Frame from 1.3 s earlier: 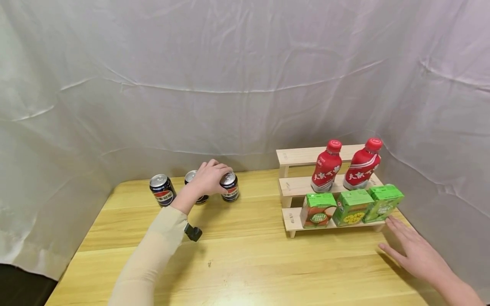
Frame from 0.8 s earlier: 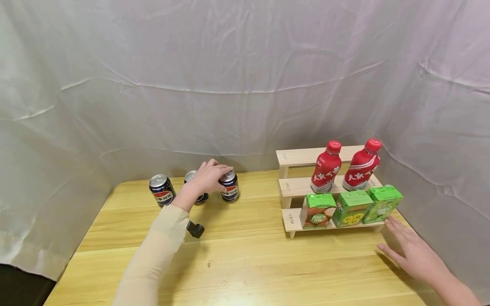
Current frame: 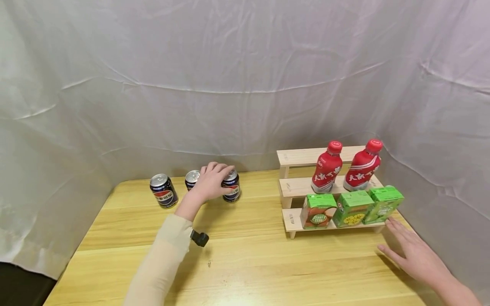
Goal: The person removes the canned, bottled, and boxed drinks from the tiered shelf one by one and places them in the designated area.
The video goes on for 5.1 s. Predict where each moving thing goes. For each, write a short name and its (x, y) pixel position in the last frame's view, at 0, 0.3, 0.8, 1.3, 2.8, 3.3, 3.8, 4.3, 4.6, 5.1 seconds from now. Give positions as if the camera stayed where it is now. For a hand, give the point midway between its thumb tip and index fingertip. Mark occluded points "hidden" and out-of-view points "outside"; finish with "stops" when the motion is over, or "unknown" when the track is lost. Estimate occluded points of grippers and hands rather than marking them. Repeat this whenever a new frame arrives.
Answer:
red drink bottle: (327, 169) (327, 169) (327, 169) (327, 169) (327, 169) (328, 168) (329, 168) (327, 167) (321, 165) (303, 167)
left hand: (236, 178) (237, 174) (247, 169) (264, 164) (328, 163) (333, 165) (333, 166) (331, 163) (326, 162) (307, 163)

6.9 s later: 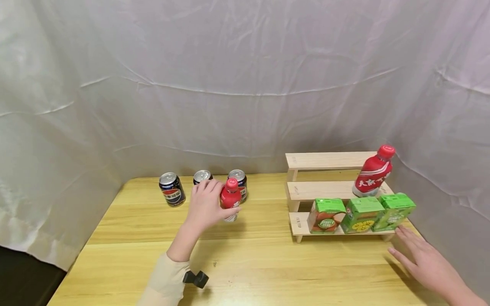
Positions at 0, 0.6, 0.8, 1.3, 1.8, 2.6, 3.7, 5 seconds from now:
red drink bottle: (230, 200) (208, 203) (203, 204) (191, 204) (186, 204) stops
left hand: (234, 198) (212, 201) (206, 202) (193, 202) (186, 201) (184, 198) (213, 181) (308, 165)

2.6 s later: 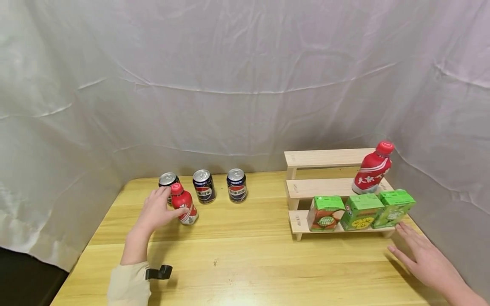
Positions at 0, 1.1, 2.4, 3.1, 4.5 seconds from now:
left hand: (183, 198) (211, 181) (305, 163) (344, 156) (382, 165)

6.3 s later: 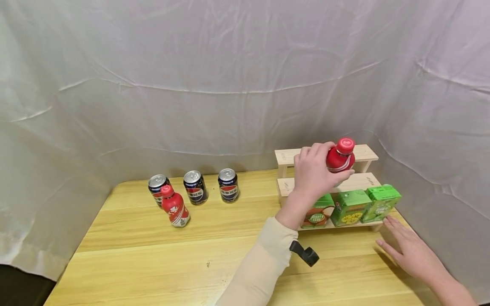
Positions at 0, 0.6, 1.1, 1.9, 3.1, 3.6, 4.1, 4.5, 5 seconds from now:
red drink bottle: (338, 162) (310, 160) (287, 169) (254, 179) (216, 192) (211, 198) (210, 202) stops
left hand: (344, 158) (316, 154) (292, 161) (258, 173) (220, 186) (215, 192) (214, 194) stops

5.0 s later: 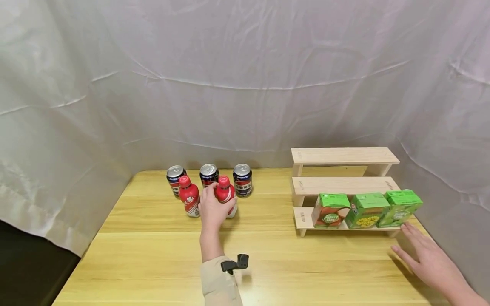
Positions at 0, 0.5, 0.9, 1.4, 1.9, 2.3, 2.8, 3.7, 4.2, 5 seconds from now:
green and orange juice box: (332, 211) (332, 211) (332, 211) (332, 211) (332, 211) (332, 211) (332, 211) (332, 211) (332, 212) (299, 209)
left hand: (228, 191) (228, 187) (229, 179) (264, 174) (292, 180) (313, 193) (328, 202) (334, 207) (334, 209) (303, 204)

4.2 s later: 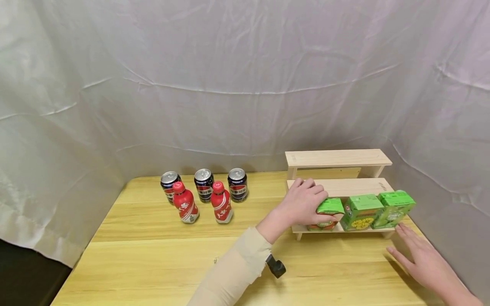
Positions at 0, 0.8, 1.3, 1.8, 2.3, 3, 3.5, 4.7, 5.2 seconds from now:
green and orange juice box: (327, 214) (294, 212) (270, 215) (238, 219) (209, 224) (169, 227) (160, 229) stops
left hand: (329, 211) (298, 207) (273, 212) (242, 215) (212, 221) (172, 225) (161, 226) (160, 224) (158, 223)

